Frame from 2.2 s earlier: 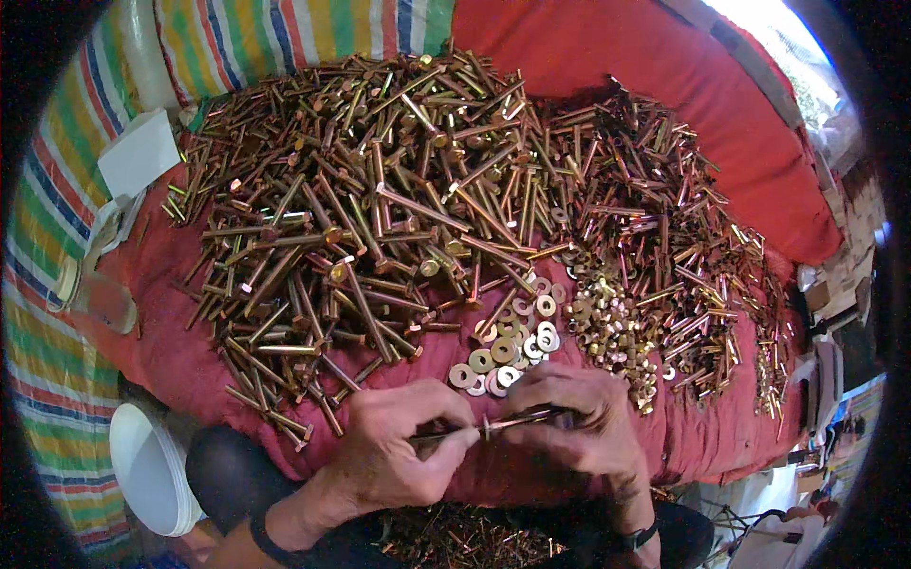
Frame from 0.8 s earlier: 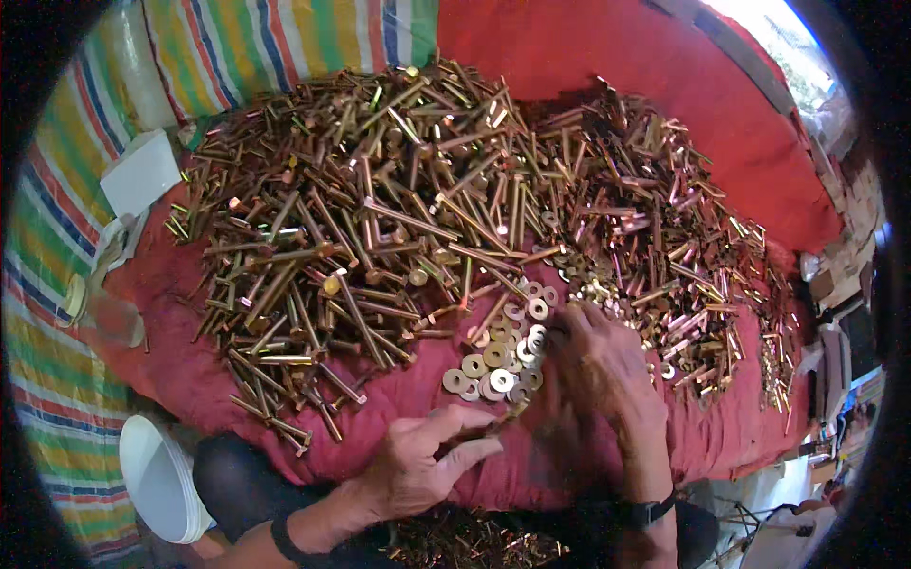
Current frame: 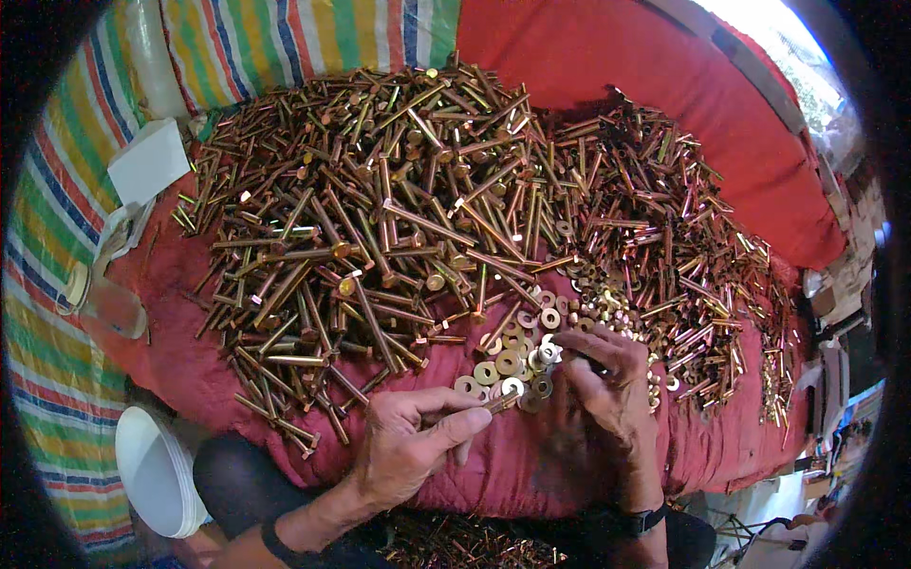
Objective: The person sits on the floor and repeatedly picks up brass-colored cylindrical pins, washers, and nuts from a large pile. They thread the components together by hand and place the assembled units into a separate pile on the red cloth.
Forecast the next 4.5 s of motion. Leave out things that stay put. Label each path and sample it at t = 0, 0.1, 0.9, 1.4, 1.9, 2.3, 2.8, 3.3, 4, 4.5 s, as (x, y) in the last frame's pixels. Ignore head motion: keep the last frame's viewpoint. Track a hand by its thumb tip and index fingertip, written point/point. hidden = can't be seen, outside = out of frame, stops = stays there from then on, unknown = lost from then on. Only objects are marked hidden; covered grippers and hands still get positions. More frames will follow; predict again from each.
long brass bolt: (491, 407) (493, 406) (488, 400) (483, 417) (485, 417) (479, 409) (474, 418) hidden hidden hidden
brass hex nut: hidden hidden (541, 349) (513, 411) (510, 413) (501, 406) hidden hidden hidden hidden
left hand: (482, 416)/(490, 411) (480, 415)/(485, 415) (470, 407)/(478, 413) (470, 414)/(469, 443) (482, 430)/(474, 421) (462, 418)/(463, 417) (459, 417)/(459, 427) (465, 444)/(463, 450) (512, 308)/(536, 282) (519, 307)/(520, 295)
right hand: (571, 365)/(562, 339) (575, 360)/(561, 341) (546, 359)/(530, 346) (516, 425)/(512, 398) (513, 415)/(515, 400) (509, 422)/(512, 389) (497, 427)/(497, 396) (501, 426)/(506, 419) (642, 254)/(628, 224) (641, 250)/(633, 228)

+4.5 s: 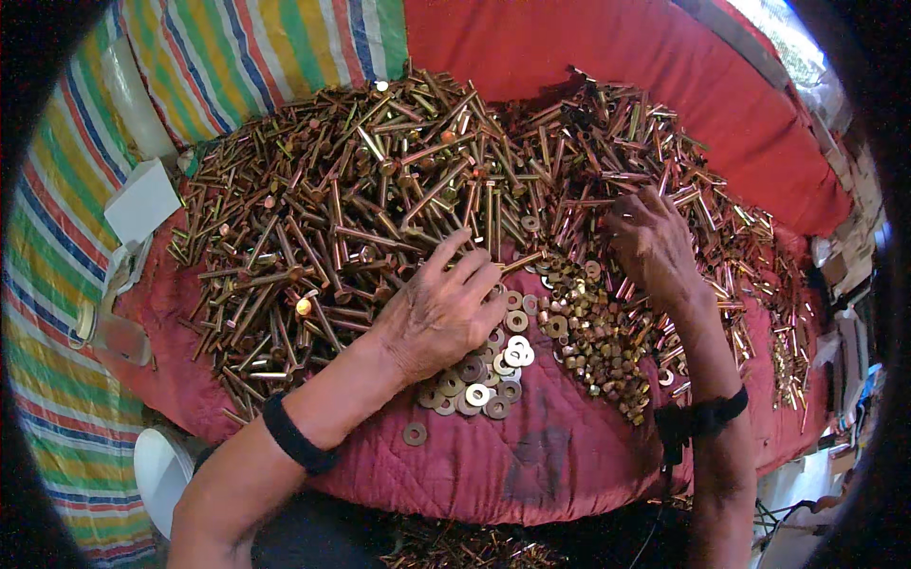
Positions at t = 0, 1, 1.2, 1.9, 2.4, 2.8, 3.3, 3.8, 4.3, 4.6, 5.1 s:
long brass bolt: hidden (426, 366) (436, 407) (458, 393) (456, 398) (453, 405) (462, 410) (406, 413) (442, 417) (449, 420) (446, 411)
brass tube sleeve: hidden hidden (539, 324) (574, 369) (527, 363) (524, 396) (526, 364) (425, 398) hidden hidden hidden
flat brass washer: hidden hidden hidden (532, 334) (507, 375) (501, 383) (493, 396) (370, 444) hidden hidden hidden
brass hex nut: hidden hidden hidden hidden hidden hidden hidden hidden hidden (553, 303) (522, 345)
left hand: (485, 310)/(486, 298) (434, 378)/(434, 362) (432, 417)/(426, 402) (441, 407)/(440, 399) (431, 422)/(433, 412) (434, 429)/(433, 420) (443, 422)/(440, 417) (365, 366)/(415, 373) (427, 421)/(440, 411) stops
right hand: (623, 236)/(611, 213) (530, 315)/(527, 288) (523, 331)/(520, 305) (542, 331)/(548, 336) (508, 381)/(520, 372) (501, 396)/(510, 383) (579, 302)/(535, 333) (436, 378)/(454, 336) (569, 323)/(564, 305) (562, 332)/(562, 316) (535, 338)/(532, 298)

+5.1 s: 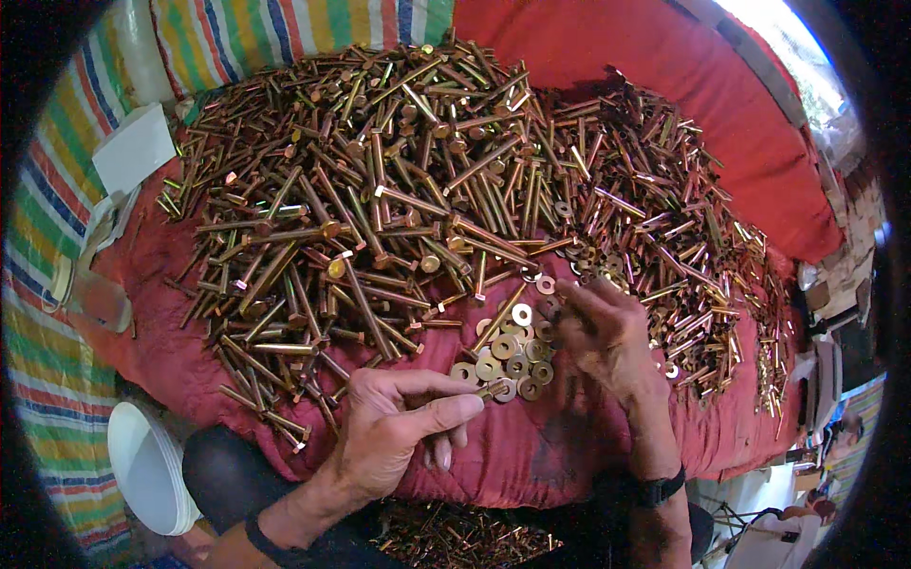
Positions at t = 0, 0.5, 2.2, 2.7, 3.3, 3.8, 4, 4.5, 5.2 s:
brass hex nut: (555, 328) (519, 389) (506, 392) hidden hidden hidden hidden hidden hidden
long brass bolt: (497, 317) (497, 317) (497, 317) (497, 317) (506, 325) (519, 332) (496, 407) (475, 370) (480, 386)
left hand: (470, 404)/(474, 398) (467, 399)/(472, 411) (476, 407)/(480, 405) (476, 372)/(487, 354) (487, 335)/(501, 319) (516, 354)/(507, 345) (494, 427)/(500, 369) (484, 380)/(479, 361) (475, 391)/(474, 371)
right hand: (562, 322)/(562, 282) (533, 384)/(520, 368) (499, 406)/(506, 375) (650, 255)/(655, 235) (650, 258)/(640, 231) (646, 248)/(644, 228) (646, 245)/(649, 225) (561, 294)/(571, 288) (580, 282)/(585, 283)

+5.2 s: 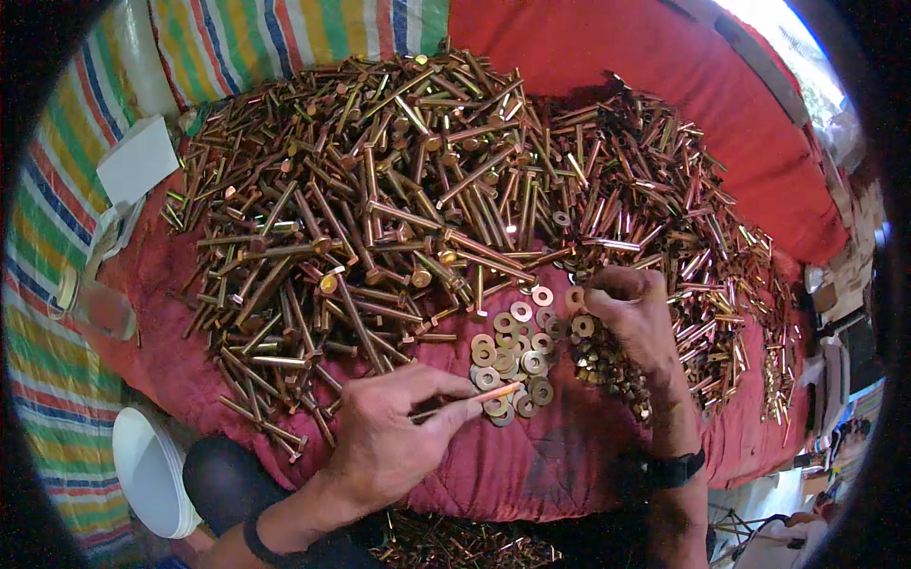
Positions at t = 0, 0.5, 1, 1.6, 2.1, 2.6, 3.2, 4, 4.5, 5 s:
long brass bolt: (473, 400) (477, 385) (453, 362) (463, 371) (437, 384) (473, 401) (487, 392) (470, 404) (473, 412) (481, 403)
brass tube sleeve: hidden (531, 394) (535, 365) (539, 328) (455, 374) hidden hidden hidden hidden hidden
flat brass washer: (575, 297) (524, 326) (451, 364) (459, 374) hidden hidden hidden hidden hidden hidden
brass hex nut: hidden hidden hidden hidden hidden hidden (602, 310) (491, 398) (491, 409) (504, 395)
left hand: (469, 404)/(467, 385) (466, 392)/(463, 382) (436, 374)/(433, 368) (439, 379)/(438, 375) (402, 344)/(441, 341) (457, 404)/(467, 391) (471, 404)/(472, 401) (453, 402)/(458, 427) (456, 407)/(457, 435) (468, 410)/(467, 403)
right hand: (579, 293)/(585, 294) (502, 398)/(500, 363) (537, 361)/(524, 309) (569, 305)/(570, 270) (476, 373)/(479, 327) (584, 301)/(584, 280) (573, 299)/(580, 282) (509, 415)/(495, 384) (510, 419)/(494, 389) (513, 392)/(519, 384)

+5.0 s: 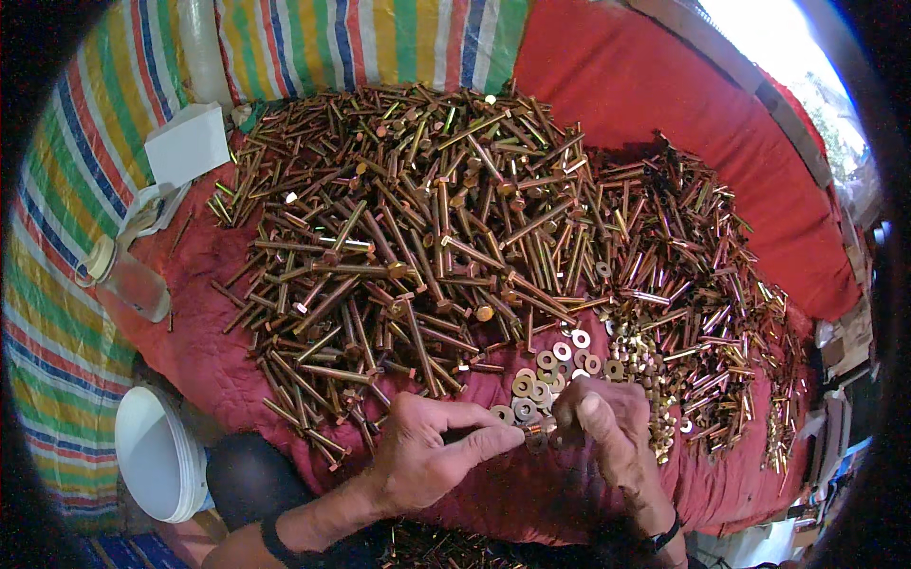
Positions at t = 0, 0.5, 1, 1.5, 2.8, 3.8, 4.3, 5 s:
long brass bolt: hidden hidden hidden hidden (600, 264) (535, 397) (514, 419) (458, 407)
brass tube sleeve: hidden hidden hidden hidden hidden (567, 402) (536, 419) hidden
left hand: (514, 435)/(511, 429) (511, 432)/(507, 440) (507, 427)/(502, 447) (532, 419)/(541, 398) (579, 284)/(570, 273) (524, 414)/(513, 406) (501, 420)/(506, 415) (451, 394)/(443, 391)
right hand: (556, 421)/(556, 416) (542, 438)/(552, 409) (531, 440)/(540, 405) (624, 326)/(625, 304) (656, 329)/(639, 312) (554, 404)/(551, 363) (534, 448)/(520, 391) (715, 476)/(745, 439)

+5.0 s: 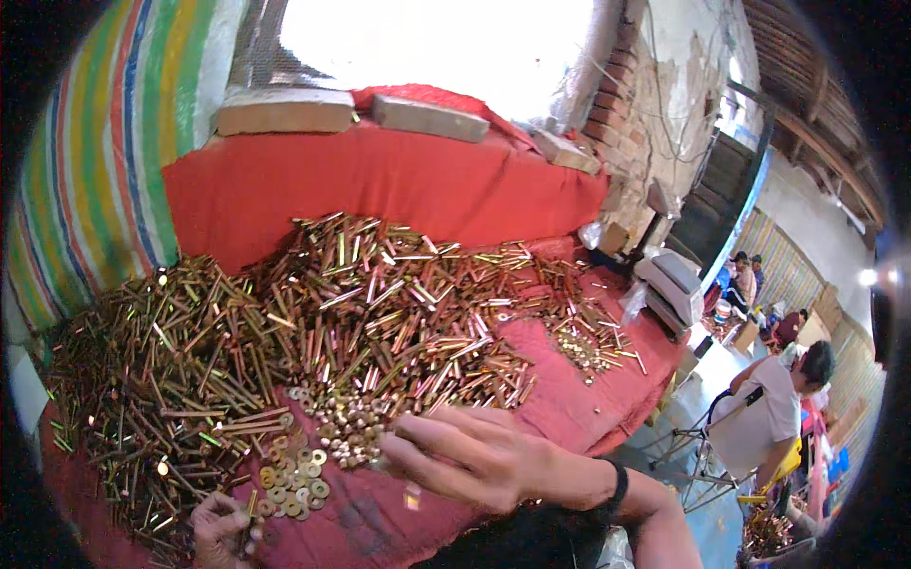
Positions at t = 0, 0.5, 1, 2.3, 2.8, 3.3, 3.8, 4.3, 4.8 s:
long brass bolt: (249, 515) (260, 518) (240, 527) (275, 523) (271, 522) (273, 519) (275, 518) (278, 521) (272, 507)
left hand: (236, 508)/(233, 509) (234, 501)/(253, 491) (225, 506)/(232, 505) (260, 524)/(277, 514) (260, 521)/(274, 515) (261, 519)/(276, 513) (263, 519)/(278, 513) (265, 520)/(280, 516) (260, 510)/(273, 506)
right hand: (418, 471)/(391, 439) (630, 296)/(642, 276) outside/(363, 562) (346, 365)/(328, 353) (349, 366)/(323, 362) (341, 374)/(316, 366) (336, 423)/(304, 404) (344, 368)/(324, 362) (322, 354)/(318, 341)

